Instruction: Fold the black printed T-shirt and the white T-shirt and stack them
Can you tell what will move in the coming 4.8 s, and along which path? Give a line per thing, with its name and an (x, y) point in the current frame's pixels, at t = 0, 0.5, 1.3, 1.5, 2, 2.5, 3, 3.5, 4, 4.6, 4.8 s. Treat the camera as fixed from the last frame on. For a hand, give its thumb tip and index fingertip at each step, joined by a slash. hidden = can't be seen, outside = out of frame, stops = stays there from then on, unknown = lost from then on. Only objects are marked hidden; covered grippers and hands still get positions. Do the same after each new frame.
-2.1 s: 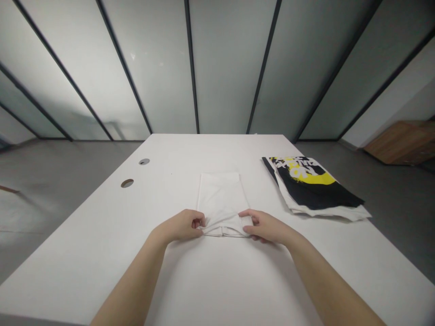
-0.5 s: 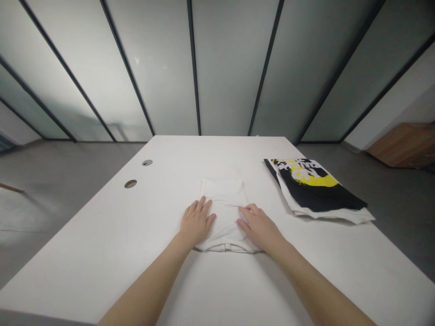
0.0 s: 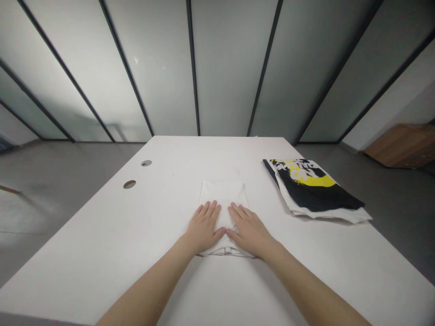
white T-shirt: (224, 214) (226, 230) (226, 257) (227, 254) (226, 252) (227, 252) (227, 251) (226, 251) (226, 247) stops
left hand: (224, 228)/(221, 209) (221, 216)/(218, 201) (218, 213)/(220, 210) (221, 216)/(221, 202) (206, 205)/(205, 198) (206, 199)/(201, 195) (208, 202)/(206, 196) (208, 199)/(208, 208) (208, 199)/(210, 200) (213, 201)/(209, 208) (211, 201)/(211, 202)
right hand: (227, 228)/(228, 211) (231, 215)/(233, 200) (226, 218)/(222, 216) (223, 222)/(219, 208) (237, 208)/(242, 200) (244, 202)/(247, 194) (246, 203)/(246, 196) (243, 203)/(243, 208) (243, 207)/(241, 200) (242, 206)/(242, 207) (241, 206)/(239, 204)

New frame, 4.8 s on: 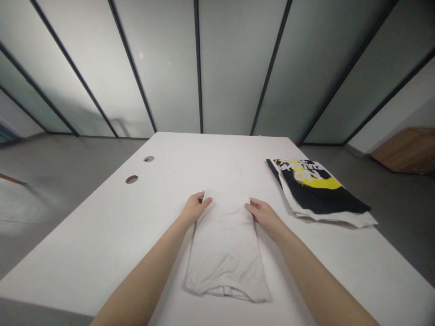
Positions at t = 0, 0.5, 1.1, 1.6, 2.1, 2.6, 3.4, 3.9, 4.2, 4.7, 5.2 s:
white T-shirt: (225, 244) (224, 239) (223, 239) (224, 233) (223, 217) (223, 221) (215, 193) (219, 226) (216, 224) stops
left hand: (212, 200)/(212, 200) (207, 196)/(206, 191) (222, 212)/(218, 197) (221, 200)/(216, 188) (210, 195)/(208, 185) (221, 237)/(220, 215) (225, 211)/(213, 197) (215, 209)/(215, 206) (194, 200)/(189, 192) (191, 200)/(187, 193) (189, 194)/(186, 190)
right hand: (243, 205)/(241, 204) (244, 205)/(251, 188) (225, 222)/(226, 204) (225, 202)/(224, 192) (232, 198)/(233, 187) (228, 238)/(227, 217) (231, 195)/(226, 186) (226, 213)/(221, 199) (239, 203)/(245, 192) (241, 201)/(242, 198) (235, 210)/(237, 209)

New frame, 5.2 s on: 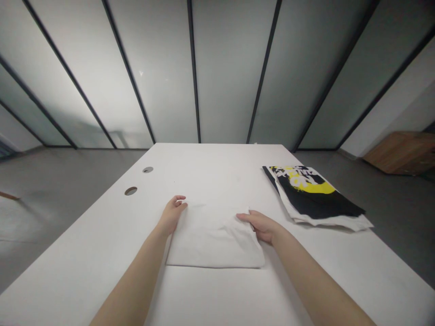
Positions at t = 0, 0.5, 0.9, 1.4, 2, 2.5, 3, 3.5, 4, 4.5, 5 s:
white T-shirt: (215, 235) (211, 233) (209, 232) (294, 146) (314, 180) (320, 191) (319, 194) stops
left hand: (189, 204)/(185, 200) (186, 202)/(182, 200) (185, 202)/(181, 200) (184, 198)/(182, 201) (190, 200)/(187, 204) (193, 202)/(189, 206) (194, 203)/(190, 207) (194, 203)/(191, 207) (196, 206)/(197, 209) (214, 200)/(209, 188) (215, 204)/(207, 192)
right hand: (234, 218)/(236, 217) (228, 209)/(221, 216) (230, 207)/(221, 214) (326, 146)/(321, 135) (336, 198)/(330, 190) (324, 206)/(326, 204) (277, 181)/(278, 182) (258, 179)/(260, 172) (234, 199)/(233, 191) (230, 205)/(231, 193) (231, 206)/(232, 196)

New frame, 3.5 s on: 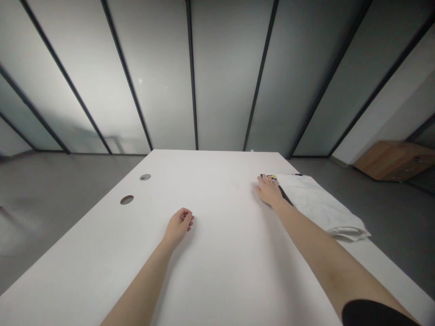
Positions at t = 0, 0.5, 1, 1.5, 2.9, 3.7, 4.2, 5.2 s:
left hand: (195, 213)/(191, 218) (197, 216)/(198, 219) (214, 210)/(209, 197) (215, 213)/(207, 201) (214, 214)/(209, 202) (215, 215)/(210, 202) (214, 215)/(209, 202) (219, 218)/(216, 226)
right hand: (258, 188)/(259, 181) (234, 208)/(233, 200) (231, 214)/(231, 202) (231, 216)/(232, 205) (232, 216)/(232, 205) (233, 217)/(232, 207) (234, 217)/(232, 206) (266, 213)/(260, 209)

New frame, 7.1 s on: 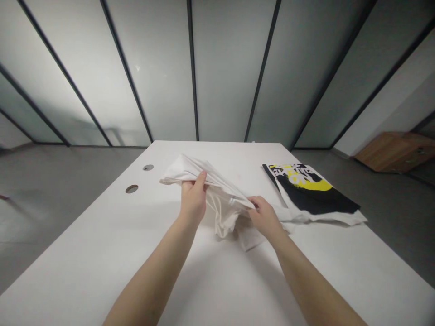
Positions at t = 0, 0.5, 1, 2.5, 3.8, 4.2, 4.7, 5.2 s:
white T-shirt: (223, 197) (206, 207) (176, 183) (139, 221) (139, 195) stops
black printed T-shirt: (310, 187) (310, 187) (310, 187) (310, 187) (310, 187) (313, 186) (284, 234) (245, 217)
left hand: (205, 169)/(200, 162) (164, 157)/(163, 155) (157, 164)/(159, 152) (110, 142)/(113, 151) (149, 210)/(140, 199) (145, 214)/(150, 203) (248, 234)/(248, 222) (190, 175)/(191, 176)
right hand: (248, 209)/(243, 205) (253, 246)/(237, 234) (264, 193)/(261, 193) (238, 232)/(223, 231) (305, 205)/(304, 194) (326, 203)/(325, 202) (258, 192)/(251, 199) (288, 182)/(280, 179)

